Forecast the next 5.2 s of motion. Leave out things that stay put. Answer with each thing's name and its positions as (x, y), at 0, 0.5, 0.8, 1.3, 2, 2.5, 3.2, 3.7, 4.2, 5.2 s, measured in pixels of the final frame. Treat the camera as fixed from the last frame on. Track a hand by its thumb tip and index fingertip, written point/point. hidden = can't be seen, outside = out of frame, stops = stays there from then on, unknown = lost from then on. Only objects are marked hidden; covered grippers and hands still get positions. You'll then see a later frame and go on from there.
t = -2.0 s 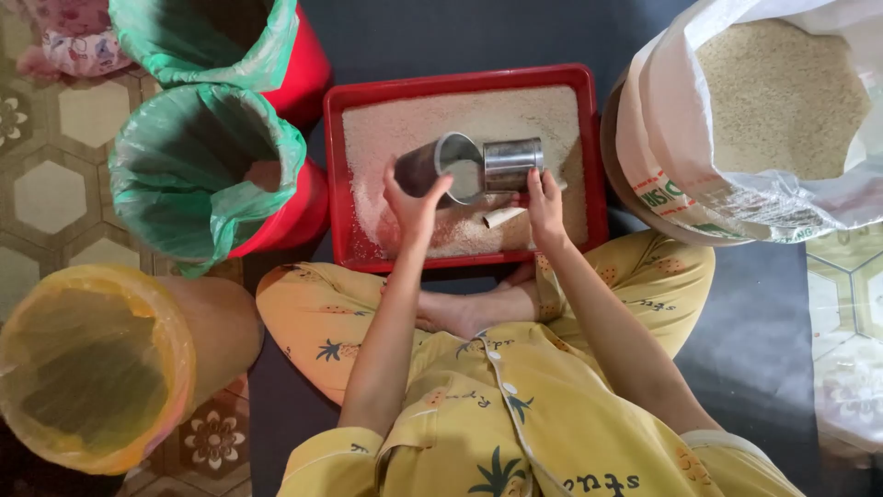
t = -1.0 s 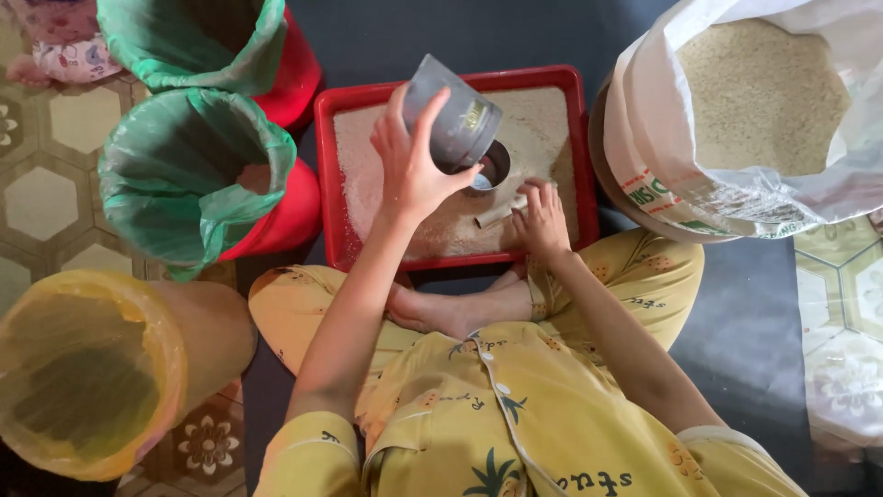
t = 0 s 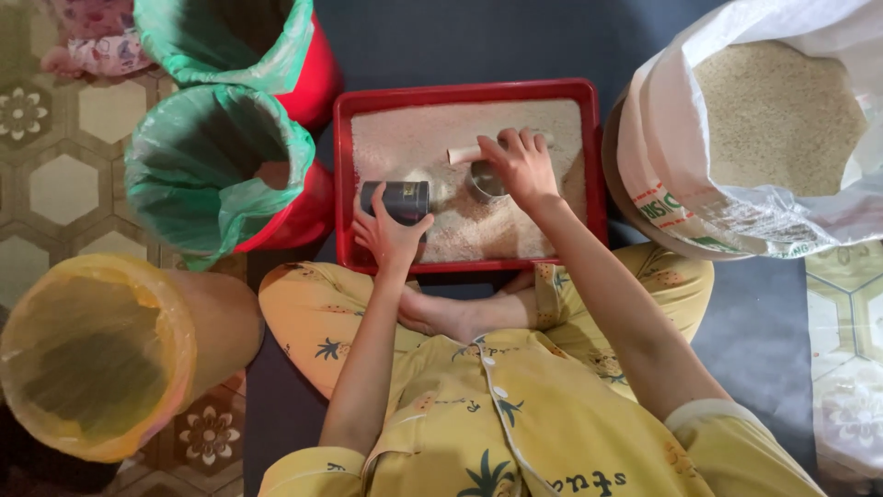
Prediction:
dark gray metal can: (396, 203) (381, 213) (381, 213) (381, 213) (381, 213) (381, 213) (389, 208) (415, 161) (442, 184) (438, 137)
shiny steel cup: (488, 179) (488, 179) (490, 176) (265, 242) (79, 162) (290, 148) (549, 158) (537, 160) (518, 176) (485, 179)
short white tube: (497, 148) (502, 221) stops
left hand: (434, 220)/(386, 185) (475, 190)/(451, 150) (506, 204)/(472, 151) (334, 251)/(217, 224) (134, 151)/(139, 132) (335, 173)/(310, 104) (425, 214)/(360, 186) (449, 188)/(403, 139) (468, 188)/(417, 162) (476, 174)/(417, 110)
right hand: (485, 150)/(479, 139) (501, 234)/(484, 215) (510, 249)/(508, 223) (517, 250)/(516, 224) (526, 246)/(526, 224) (500, 229)/(506, 203) (557, 164)/(560, 173) (547, 170)/(555, 167) (539, 175)/(534, 183) (475, 208)/(483, 190)

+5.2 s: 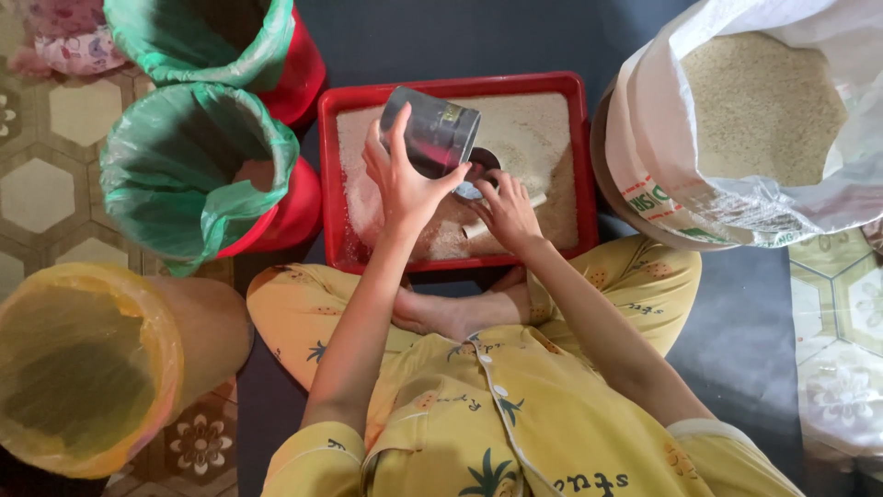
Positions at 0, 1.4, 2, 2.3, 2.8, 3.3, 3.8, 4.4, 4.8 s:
dark gray metal can: (430, 131) (392, 212) stops
shiny steel cup: (477, 174) (475, 181) (478, 179) (473, 178) (239, 211) (94, 171) (142, 178) (473, 189) (494, 200)
short white tube: (504, 217) (472, 154) (508, 220) (516, 220) stops
left hand: (469, 169)/(409, 103) (429, 215)/(374, 191) (503, 214)/(470, 150) (496, 203)/(465, 149) (304, 225)/(171, 194) (153, 189)/(131, 120) (193, 175)/(197, 139) (492, 211)/(463, 153) (450, 217)/(426, 179)
right hand: (468, 204)/(476, 185) (462, 151)/(473, 150) (508, 242)/(509, 217) (514, 243)/(515, 218) (518, 243)/(519, 218) (528, 239)/(528, 215) (528, 238)/(529, 215) (512, 234)/(513, 195) (508, 218)/(508, 212)

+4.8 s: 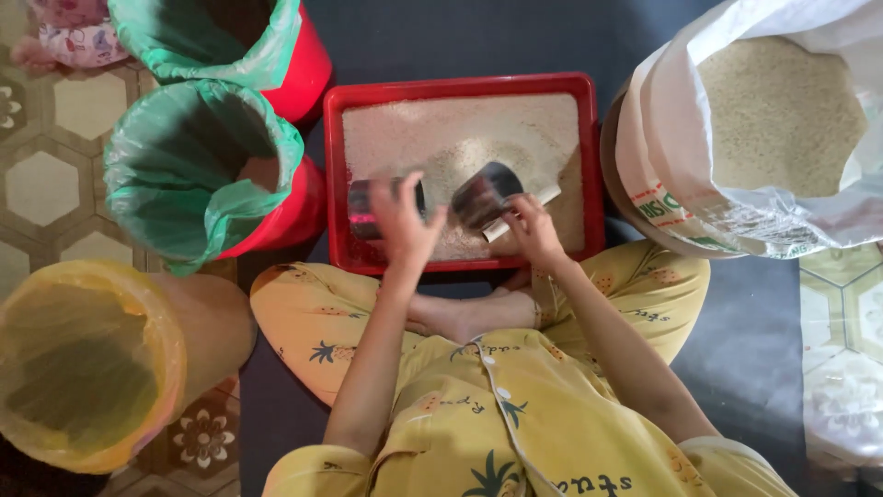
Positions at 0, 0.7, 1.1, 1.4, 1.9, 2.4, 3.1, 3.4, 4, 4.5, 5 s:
dark gray metal can: (384, 208) (426, 177) (438, 176) (386, 177) (413, 148) (437, 149) (383, 210) stops
shiny steel cup: (487, 195) (507, 177) (505, 178) (474, 174) (466, 183) (466, 183) (466, 183) (466, 183) (466, 183) (478, 192) (202, 239)
short white tube: (521, 213) (521, 213) (521, 213) (521, 213) (509, 214) (516, 214) (443, 160) (475, 174) (497, 212) (491, 232) (491, 232)
left hand: (445, 211)/(420, 173) (463, 195)/(410, 157) (455, 175)/(401, 158) (374, 178)/(337, 176) (457, 180)/(394, 125) (468, 194)/(453, 141) (418, 217)/(367, 199) (421, 219)/(369, 200) (419, 215)/(366, 196) (503, 214)/(475, 160) (323, 227)/(217, 182)
right hand: (503, 213)/(503, 207) (520, 188)/(522, 191) (528, 185)/(525, 196) (481, 202)/(481, 198) (512, 224)/(506, 200) (517, 223)/(511, 208) (437, 156)/(444, 154) (471, 171)/(466, 167) (504, 222)/(487, 195) (503, 263)/(502, 236) (507, 254)/(507, 233)

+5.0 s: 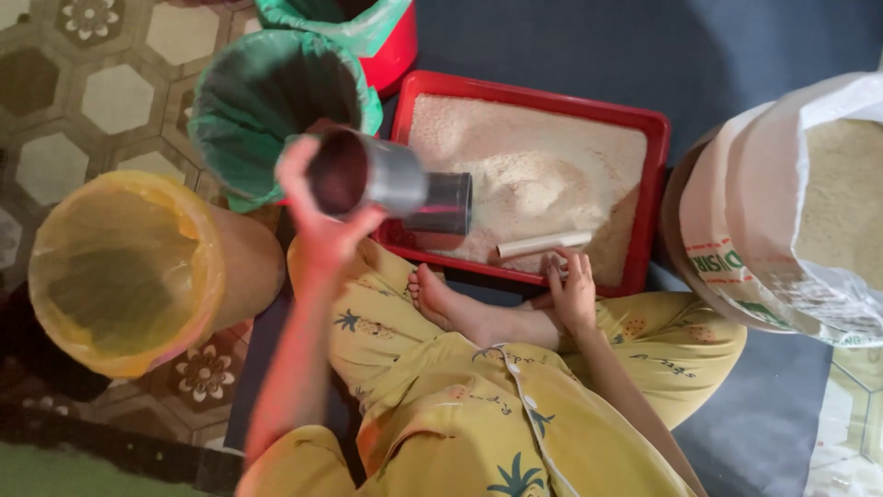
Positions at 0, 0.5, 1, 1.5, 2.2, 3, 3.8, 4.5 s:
dark gray metal can: (440, 203) (440, 203) (440, 203) (440, 203) (437, 193) (503, 180) (521, 153) (505, 143)
shiny steel cup: (364, 175) (189, 67) (213, 78) (406, 99) (605, 194) (575, 193) (538, 192) (538, 192)
left hand: (405, 199)/(320, 132) (229, 101)/(221, 37) (251, 113)/(269, 75) (422, 146)/(402, 51) (472, 210)/(427, 160) (519, 186)/(467, 153) (532, 201)/(529, 126) (529, 187)/(504, 128)
right hand: (549, 270)/(554, 249) (559, 272)/(560, 252) (558, 270)/(561, 251) (539, 240)/(558, 206) (612, 198)/(627, 208) (589, 203)/(580, 214) (544, 250)/(553, 222) (545, 251)/(542, 234)

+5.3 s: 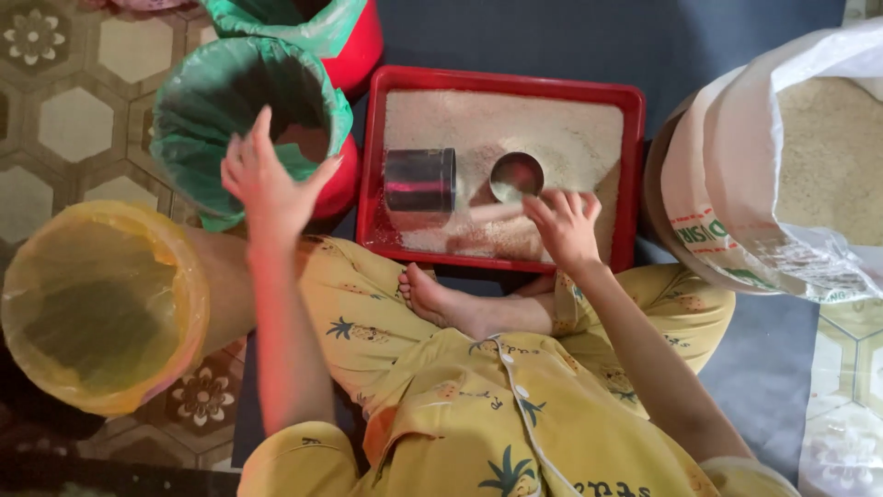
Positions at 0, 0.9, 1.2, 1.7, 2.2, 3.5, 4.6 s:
dark gray metal can: (419, 179) (419, 179) (419, 179) (419, 179) (419, 179) (464, 164) (473, 130)
shiny steel cup: (516, 178) (513, 181) (510, 172) (258, 160) (172, 109) (561, 169) (521, 173)
short white tube: (510, 210) (543, 226) stops
left hand: (340, 163)/(267, 109) (516, 218)/(486, 161) (532, 201)/(489, 148) (314, 197)/(207, 120) (215, 128)/(225, 85) (497, 190)/(452, 136) (501, 175)/(458, 97)
right hand: (527, 213)/(525, 201) (542, 247)/(545, 229) (550, 250)/(547, 230) (558, 251)/(558, 228) (559, 254)/(560, 229) (558, 181)/(560, 190) (533, 222)/(539, 196)

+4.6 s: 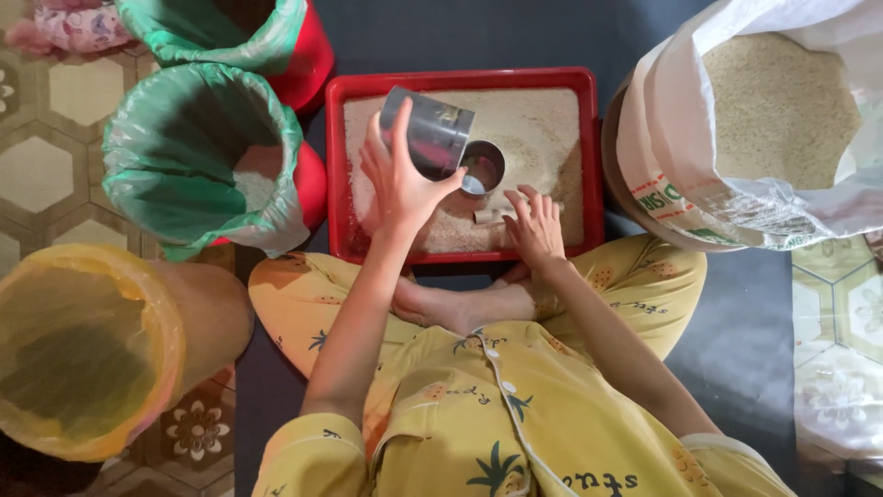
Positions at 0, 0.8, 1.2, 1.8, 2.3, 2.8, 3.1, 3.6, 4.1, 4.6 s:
dark gray metal can: (426, 133) (393, 171) (391, 199) (387, 208) (387, 208) (387, 208) (387, 208) (387, 208) (383, 205) (410, 169)
shiny steel cup: (479, 168) (479, 168) (479, 168) (479, 168) (400, 196) (170, 186) (138, 178) (298, 157) (509, 179) (533, 161)
short white tube: (512, 215) (517, 207) (471, 147) (525, 213) (511, 219) stops
left hand: (462, 175)/(408, 102) (430, 186)/(369, 146) (427, 203)/(373, 178) (500, 204)/(472, 140) (417, 213)/(348, 162) (222, 215)/(155, 132) (176, 188)/(182, 129) (324, 174)/(296, 71) (448, 201)/(392, 159) (443, 196)/(403, 139)
right hand: (504, 217)/(506, 190) (522, 214)/(516, 198) (476, 149)/(467, 136) (519, 236)/(512, 217) (518, 237)/(522, 217) (529, 238)/(529, 212) (529, 240)/(530, 215) (512, 226)/(517, 200) (526, 194)/(527, 191) (537, 177)/(540, 182)

